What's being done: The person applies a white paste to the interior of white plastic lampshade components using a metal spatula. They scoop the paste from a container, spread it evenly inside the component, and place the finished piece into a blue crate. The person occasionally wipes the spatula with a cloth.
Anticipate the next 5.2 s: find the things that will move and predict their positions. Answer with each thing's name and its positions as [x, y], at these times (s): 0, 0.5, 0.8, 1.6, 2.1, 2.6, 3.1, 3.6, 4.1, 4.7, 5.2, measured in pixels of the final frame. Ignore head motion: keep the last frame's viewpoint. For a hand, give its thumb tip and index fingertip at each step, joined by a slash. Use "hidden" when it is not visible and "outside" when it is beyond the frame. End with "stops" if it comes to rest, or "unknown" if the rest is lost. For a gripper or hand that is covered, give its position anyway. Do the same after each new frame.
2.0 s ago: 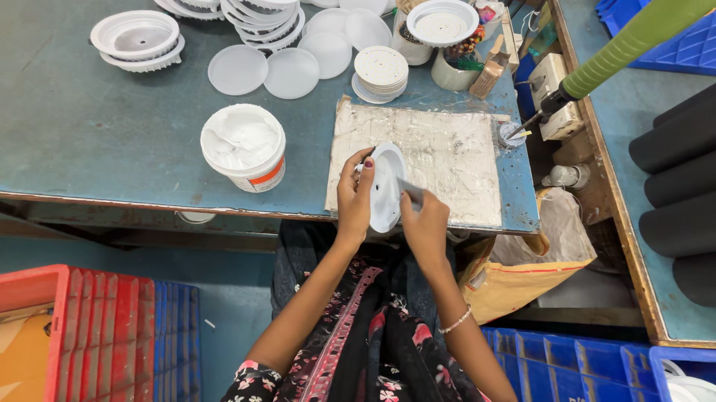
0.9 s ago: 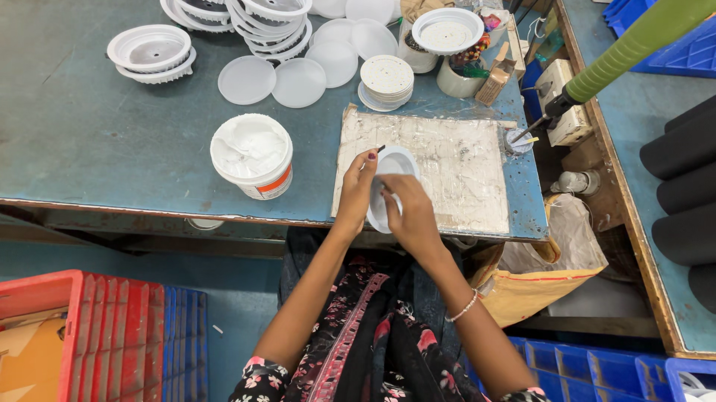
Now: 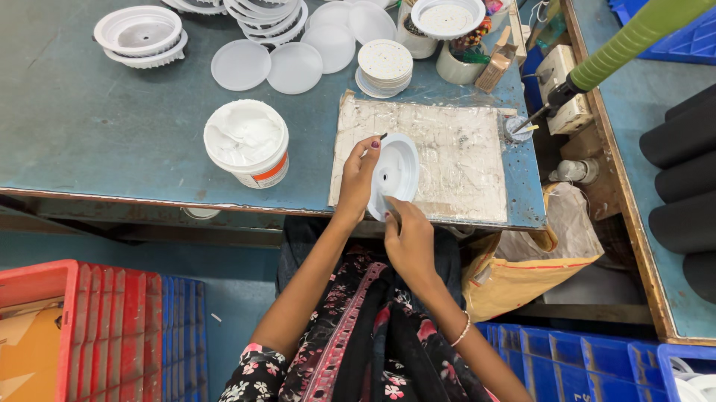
flat metal spatula: [392, 208] [387, 209] [412, 191] [403, 171] [413, 196] [393, 174] [450, 159] [457, 159] [458, 155] [243, 124] [248, 132]
round white plastic lamp housing: [393, 176] [388, 174] [389, 175] [391, 178] [394, 177] [394, 178] [405, 157] stops
white disc with small holes: [385, 59] [385, 59] [385, 59] [385, 59] [385, 59] [385, 59] [385, 59] [385, 59] [391, 56] [345, 161] [349, 161]
left hand: [375, 146]/[383, 142] [370, 138]/[381, 138] [371, 139]/[382, 140] [376, 146]/[383, 142] [376, 147]/[382, 142] [375, 143]/[384, 142] [384, 103]/[399, 121] [411, 67]/[378, 29] [393, 42]/[378, 35] [303, 154]/[350, 138] [304, 155]/[349, 140]
right hand: [390, 216]/[389, 199] [404, 215]/[378, 198] [425, 198]/[408, 180] [414, 181]/[406, 163] [411, 195]/[410, 176] [394, 178]/[388, 160] [447, 167]/[447, 152] [456, 164]/[456, 152] [457, 159]/[457, 146] [253, 123]/[236, 117] [248, 140]/[229, 108]

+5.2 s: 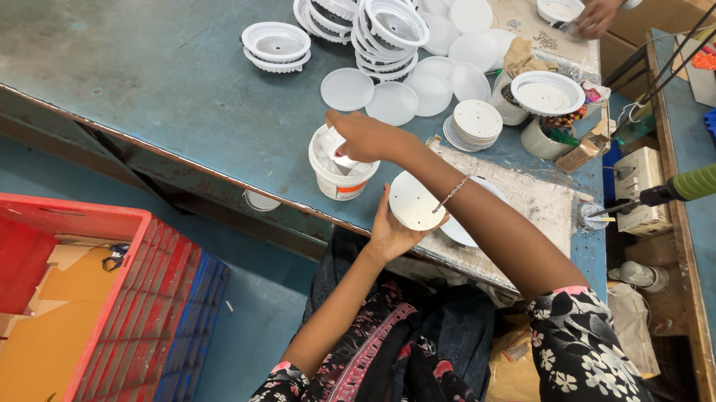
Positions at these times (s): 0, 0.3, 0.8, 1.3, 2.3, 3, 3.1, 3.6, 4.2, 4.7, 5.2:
flat metal spatula: [340, 150] [340, 144] [367, 135] [461, 205] [499, 250] [508, 261] [507, 259] [515, 267] [531, 273] [504, 298] [500, 317]
white disc with small holes: [417, 200] [416, 201] [416, 197] [432, 214] [458, 250] [469, 258] [473, 261] [478, 263] [489, 269] [479, 261] [472, 260]
left hand: [382, 184]/[424, 181] [381, 185]/[422, 181] [381, 181]/[426, 179] [399, 196]/[439, 190] [448, 256]/[467, 216] [463, 276]/[478, 221] [470, 283]/[482, 227] [476, 280]/[488, 231] [485, 270]/[498, 231] [466, 247]/[485, 229] [453, 224]/[492, 239]
right hand: [339, 157]/[331, 126] [340, 148]/[346, 119] [369, 138]/[373, 124] [466, 220]/[470, 200] [495, 256]/[501, 236] [499, 263]/[501, 257] [498, 261]/[502, 256] [500, 270]/[505, 261] [521, 272]/[526, 259] [498, 292]/[501, 270] [497, 313]/[491, 296]

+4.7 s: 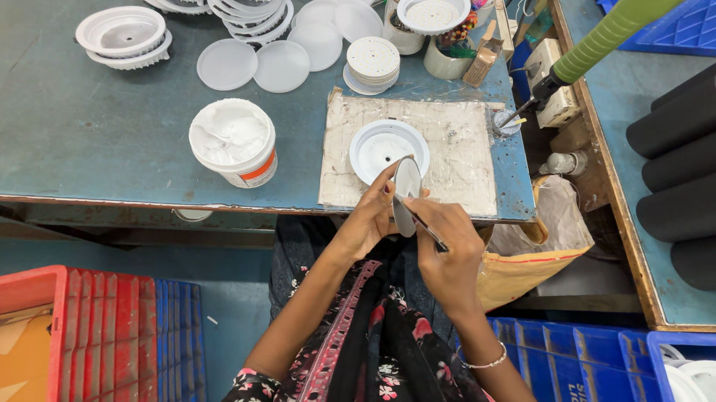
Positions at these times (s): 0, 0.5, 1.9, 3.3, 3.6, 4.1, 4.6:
flat metal spatula: [423, 224] [428, 243] [424, 218] [428, 209] [443, 190] [422, 229] [410, 221]
white disc with small holes: [406, 197] [399, 198] [393, 190] [406, 200] stops
left hand: [383, 187]/[404, 164] [366, 169]/[411, 171] [374, 191]/[400, 167] [402, 230]/[406, 157] [401, 233]/[411, 160] [395, 226]/[407, 166] [390, 216]/[408, 187]
right hand: [418, 221]/[411, 198] [426, 240]/[414, 226] [429, 223]/[417, 203] [422, 210]/[424, 191] [436, 195]/[441, 185] [412, 223]/[413, 204] [414, 219]/[407, 196]

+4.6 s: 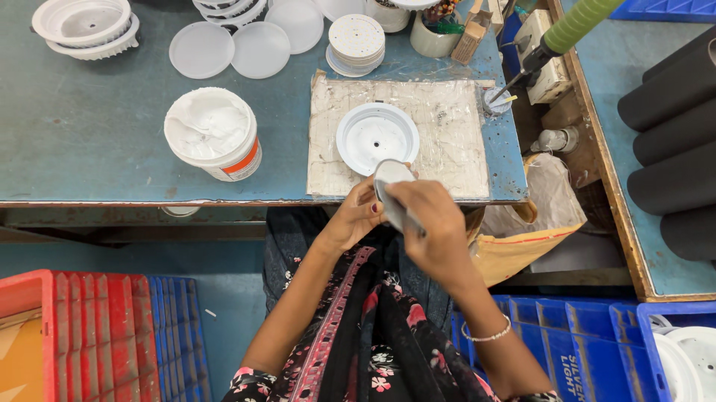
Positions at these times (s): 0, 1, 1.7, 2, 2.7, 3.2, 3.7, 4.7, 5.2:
flat metal spatula: [401, 211] [413, 185] [413, 208] [435, 218] [453, 194] [468, 137] stops
round white plastic lamp housing: [377, 140] [377, 140] [377, 140] [377, 140] [377, 140] [377, 140] [395, 136] outside outside
white disc with small holes: [394, 192] [394, 192] [389, 186] [380, 180] [357, 156] [392, 142] [389, 142] outside outside
left hand: [380, 205]/[398, 173] [372, 188]/[402, 177] [358, 182]/[394, 169] [346, 173]/[398, 159] [323, 152]/[360, 132] [396, 170]/[378, 122] [359, 143]/[338, 146] outside/[369, 6] unknown
right hand: [405, 208]/[396, 185] [413, 190]/[402, 169] [422, 210]/[404, 190] [430, 217]/[414, 198] [452, 198]/[445, 179] [462, 143]/[466, 129] [466, 141]/[470, 129] [465, 138]/[467, 127] [463, 138]/[464, 128]

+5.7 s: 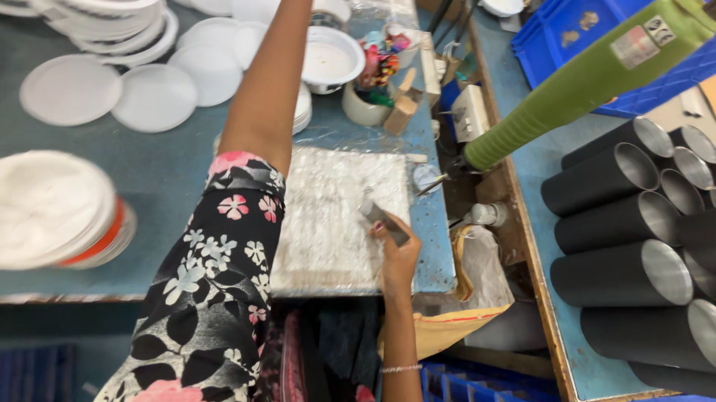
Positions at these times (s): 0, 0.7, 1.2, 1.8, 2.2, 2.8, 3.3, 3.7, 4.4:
flat metal spatula: [384, 222] [325, 136] outside [320, 259] [329, 268] [310, 292] [281, 328] stops
crumpled beige cloth: hidden hidden outside outside [66, 366] outside outside outside outside
round white plastic lamp housing: outside outside outside [280, 254] [306, 255] [273, 283] stops
right hand: [376, 227]/[380, 214] [335, 142]/[337, 130] outside [321, 252]/[321, 245] [332, 259]/[358, 258] [269, 340]/[302, 300] [299, 364]/[309, 335] [308, 359]/[322, 327] [296, 354]/[334, 306]

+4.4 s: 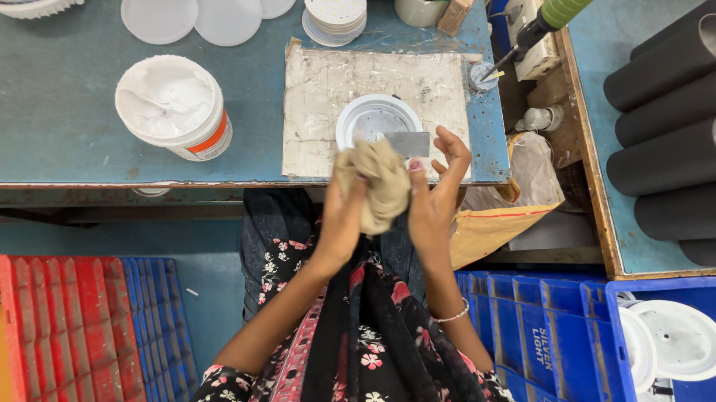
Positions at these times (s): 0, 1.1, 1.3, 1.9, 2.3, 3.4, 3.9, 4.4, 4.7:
crumpled beige cloth: [375, 184] [390, 180] [398, 190] [399, 184] [394, 178] [430, 202] [350, 210] [449, 55] [412, 24]
left hand: [360, 174]/[363, 148] [372, 169]/[391, 157] [392, 194]/[389, 166] [389, 178]/[400, 156] [393, 173]/[410, 164] [446, 268]/[449, 194] [338, 148]/[362, 165] [363, 236]/[379, 167] [211, 353]/[360, 315]
right hand: [414, 165]/[438, 133] [397, 187]/[416, 149] [393, 194]/[409, 163] [421, 179]/[408, 156] [397, 194]/[421, 159] [434, 187]/[452, 170] [359, 234]/[355, 211] [449, 82]/[448, 51] [409, 45]/outside

